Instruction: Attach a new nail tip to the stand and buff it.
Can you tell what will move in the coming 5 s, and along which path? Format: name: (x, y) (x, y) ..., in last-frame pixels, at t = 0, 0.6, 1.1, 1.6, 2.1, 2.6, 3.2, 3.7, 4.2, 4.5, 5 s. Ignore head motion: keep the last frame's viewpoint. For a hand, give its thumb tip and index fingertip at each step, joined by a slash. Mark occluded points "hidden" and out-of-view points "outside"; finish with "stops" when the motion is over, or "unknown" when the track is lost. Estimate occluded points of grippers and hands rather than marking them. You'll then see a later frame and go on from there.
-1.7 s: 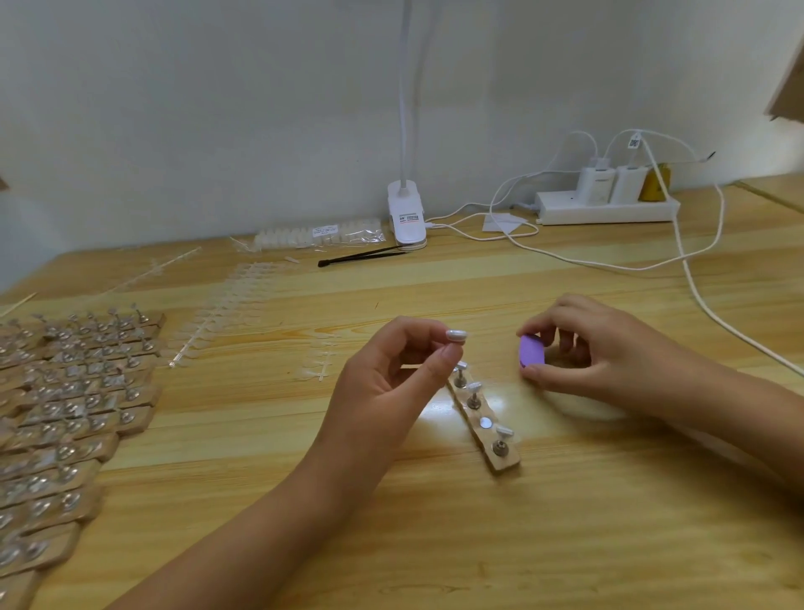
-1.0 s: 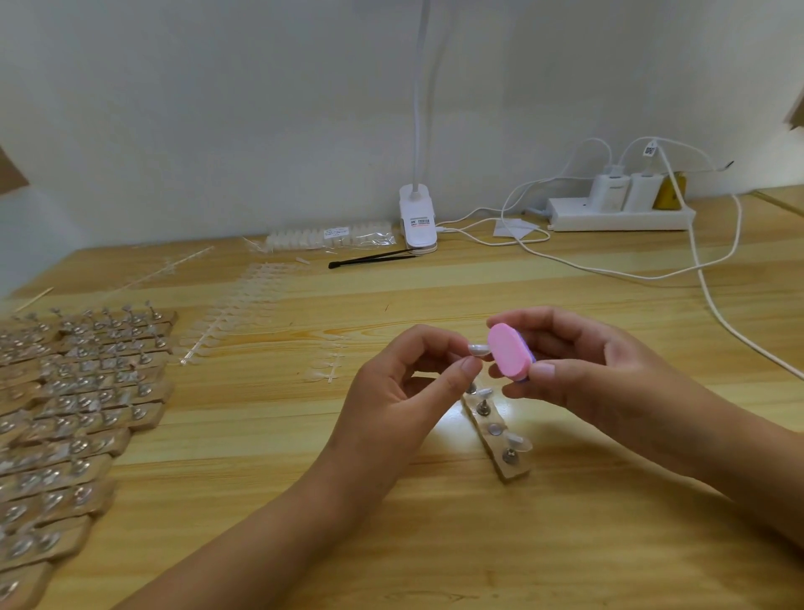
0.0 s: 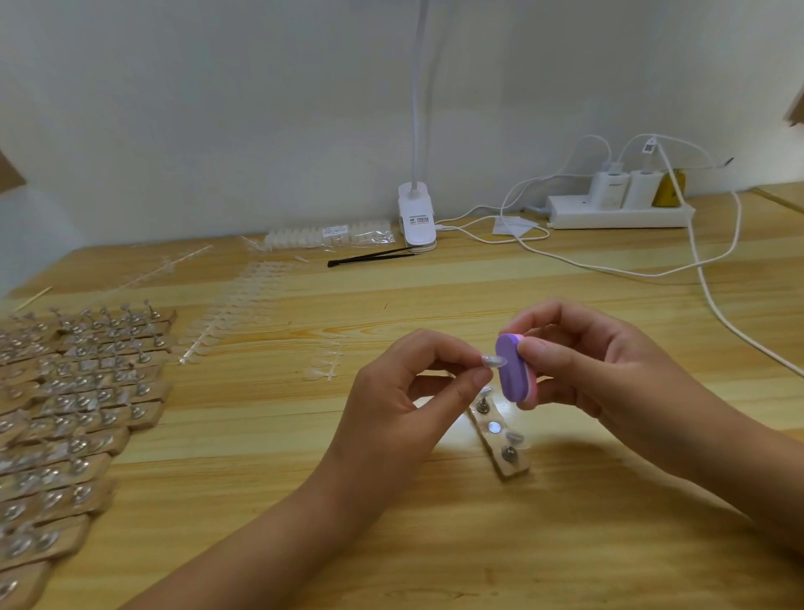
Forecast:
purple and pink nail buffer: (515, 369) (523, 366) (520, 363) (532, 374) (535, 343) (536, 355) (536, 390) (520, 391) (520, 358) (515, 373) (525, 360)
metal stand with clear nail tip: (491, 362) (498, 374) (498, 376) (502, 379) (493, 368) (491, 362) (495, 369) stops
left hand: (483, 372)/(490, 365) (487, 379)/(487, 376) (488, 381)/(486, 376) (493, 387)/(501, 380) (488, 376)/(502, 366) (484, 372)/(497, 361) (490, 380)/(501, 370) (483, 377)/(493, 369) (486, 379)/(496, 371) (485, 375)/(494, 366) (492, 378)/(499, 372)
right hand: (529, 351)/(505, 339) (519, 354)/(518, 353) (516, 353)/(519, 351) (521, 346)/(512, 353) (551, 330)/(553, 330) (530, 345)/(534, 337) (521, 367)/(524, 356) (525, 368)/(518, 364) (514, 343)/(520, 338) (508, 357)/(512, 347) (518, 339)/(527, 343)

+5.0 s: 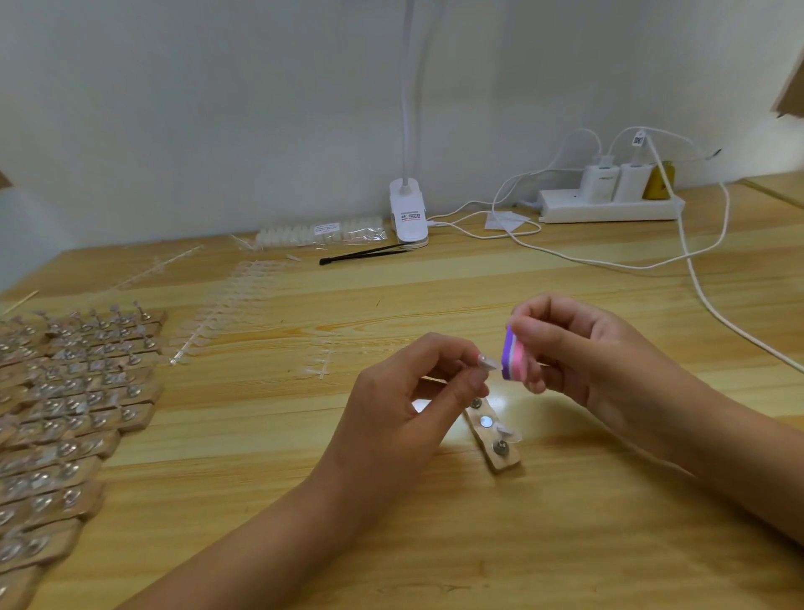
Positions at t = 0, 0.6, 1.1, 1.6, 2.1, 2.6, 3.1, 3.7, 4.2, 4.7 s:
purple and pink nail buffer: (514, 353) (531, 325) (523, 334) (520, 339) (502, 364) (511, 368) (520, 374) (514, 363) (510, 382) (522, 342)
right hand: (507, 333)/(515, 337) (541, 308)/(531, 312) (534, 313)/(521, 317) (531, 315)/(520, 318) (514, 335)/(508, 342) (514, 337)/(503, 340) (516, 340)/(512, 345) (503, 344)/(510, 339) (512, 344)/(502, 350) (526, 321)/(510, 320)

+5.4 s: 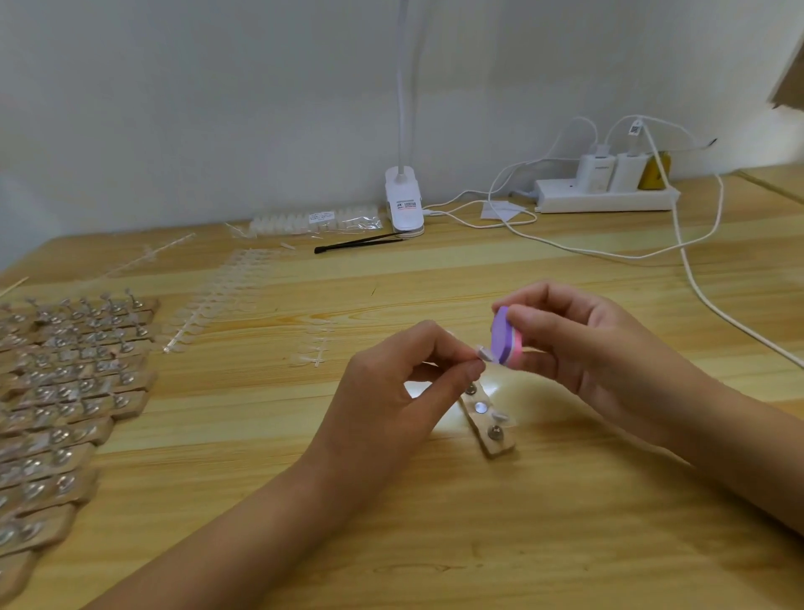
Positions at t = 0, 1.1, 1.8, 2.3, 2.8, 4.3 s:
purple and pink nail buffer: (505, 337) (509, 362) (521, 375) (517, 321) (507, 332) (504, 346)
metal stand with clear nail tip: (484, 357) (500, 373) (492, 362) (479, 347) (474, 350) (484, 360)
left hand: (475, 367)/(477, 364) (491, 381)/(488, 379) (486, 376)/(482, 378) (474, 359)/(477, 345) (477, 366)/(474, 359) (482, 376)/(483, 372)
right hand: (510, 323)/(495, 318) (519, 337)/(486, 335) (519, 344)/(491, 344) (531, 303)/(510, 297) (512, 312)/(498, 303) (508, 330)/(497, 321)

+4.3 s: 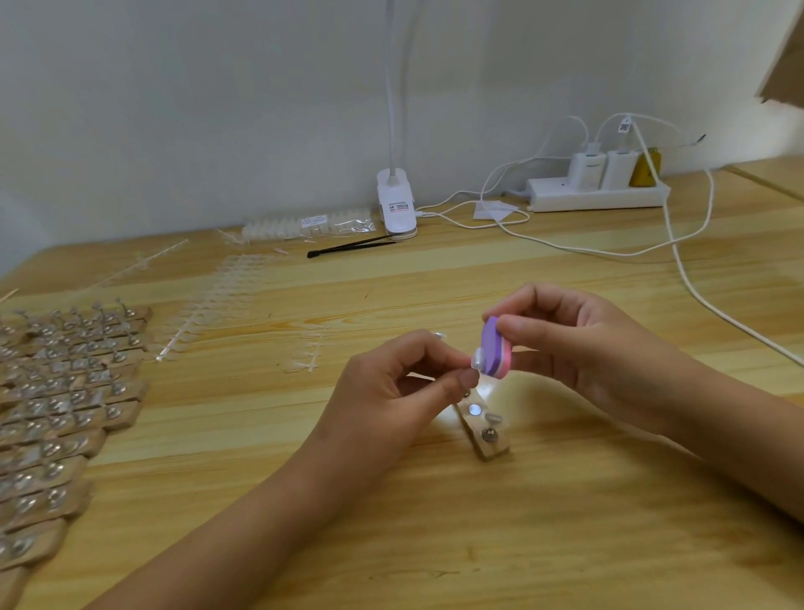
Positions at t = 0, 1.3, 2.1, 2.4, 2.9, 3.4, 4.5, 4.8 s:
purple and pink nail buffer: (495, 348) (512, 329) (502, 331) (503, 334) (503, 336) (535, 343) (542, 343) (542, 343)
metal stand with clear nail tip: (476, 362) (474, 402) (480, 402) stops
small metal nail stand: (489, 434) (489, 434) (495, 437) (498, 438) (498, 437) (499, 438) (502, 437) (468, 365)
clear nail tip: (494, 419) (494, 419) (505, 423) (509, 424) (538, 443) (569, 464) hidden hidden
left hand: (474, 378)/(474, 374) (463, 405)/(465, 400) (490, 411)/(472, 412) (497, 419)/(492, 405) (492, 407)/(499, 383) (492, 411)/(493, 405) (502, 420)/(489, 417) (475, 370)/(464, 359)
right hand: (499, 331)/(488, 323) (525, 313)/(495, 308) (509, 307)/(482, 309) (512, 311)/(481, 315) (514, 315)/(483, 321) (521, 334)/(512, 336) (552, 436)/(552, 433) (528, 363)/(511, 351)

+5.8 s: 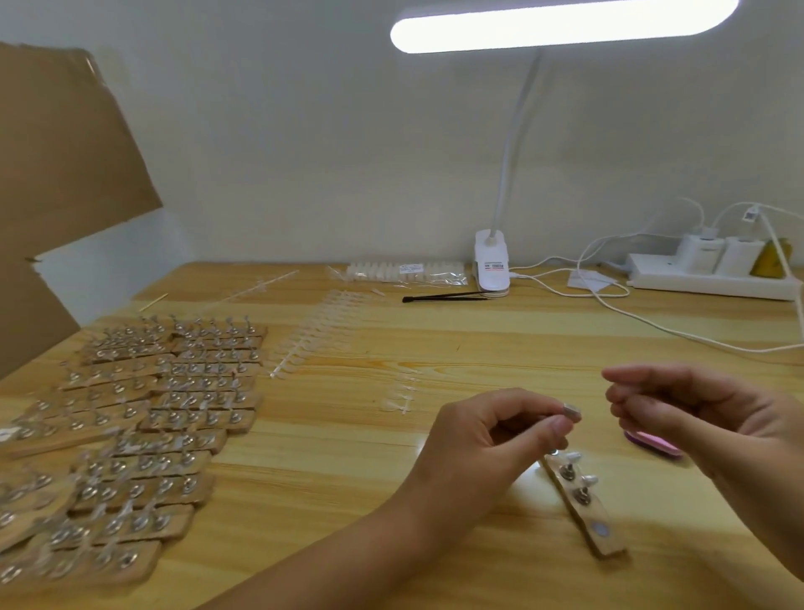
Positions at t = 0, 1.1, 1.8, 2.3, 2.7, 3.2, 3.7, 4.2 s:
small metal nail stand: (568, 416) (583, 437) (585, 445) (589, 450) (593, 455) (598, 461) (595, 460) (573, 432)
clear nail tip: hidden (596, 433) (593, 440) (596, 446) (599, 451) (603, 457) (599, 455) (579, 427)
left hand: (565, 419)/(580, 404) (584, 444)/(589, 436) (594, 451)/(594, 450) (588, 449)/(593, 404) (589, 452)/(599, 430) (606, 457)/(621, 448) (600, 461)/(617, 456) (578, 424)/(593, 429)
right hand: (664, 426)/(609, 374) (610, 455)/(577, 425) (588, 455)/(567, 423) (586, 457)/(579, 439) (592, 458)/(577, 437) (598, 462)/(591, 459) (598, 461)/(594, 460) (647, 442)/(621, 403)

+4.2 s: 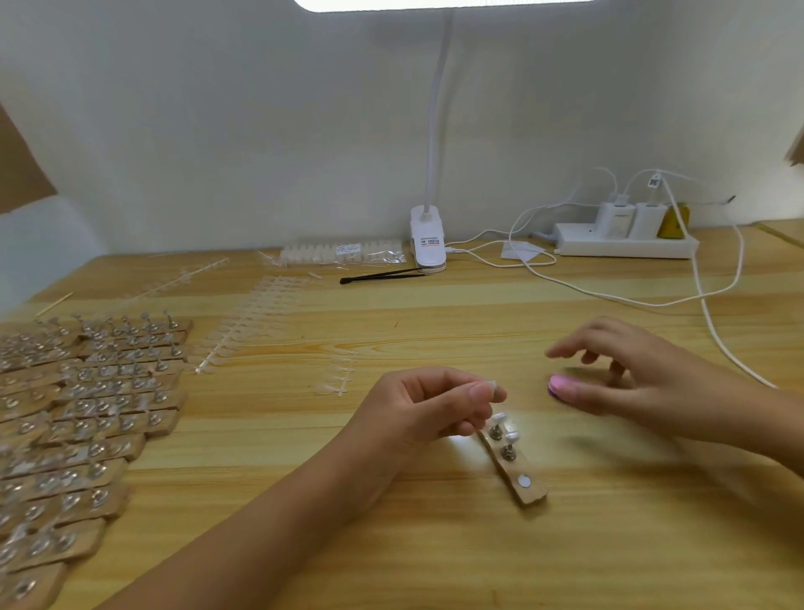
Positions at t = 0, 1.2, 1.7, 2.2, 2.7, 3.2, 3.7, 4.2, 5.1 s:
purple and pink nail buffer: (562, 389) (528, 403) (524, 392) (523, 391) (521, 391) (527, 411) (523, 422) (524, 431) (521, 446)
small metal nail stand: (490, 394) (494, 395) (496, 397) (502, 404) (502, 410) (498, 412) (503, 432) (511, 444) (511, 456)
clear nail tip: (492, 387) (508, 402) (511, 404) hidden hidden hidden hidden hidden hidden
left hand: (492, 385)/(509, 389) (517, 410)/(507, 403) (516, 410)/(509, 402) (525, 419)/(512, 409) (527, 424)/(508, 418) (525, 435)/(505, 421) (525, 450)/(501, 437) (534, 458)/(505, 448) (529, 468)/(511, 455)
right hand: (561, 395)/(541, 363) (520, 397)/(501, 374) (535, 396)/(505, 367) (534, 392)/(502, 363) (536, 393)/(501, 364) (536, 407)/(491, 385) (535, 422)/(489, 399) (534, 426)/(490, 411) (531, 433)/(487, 419)

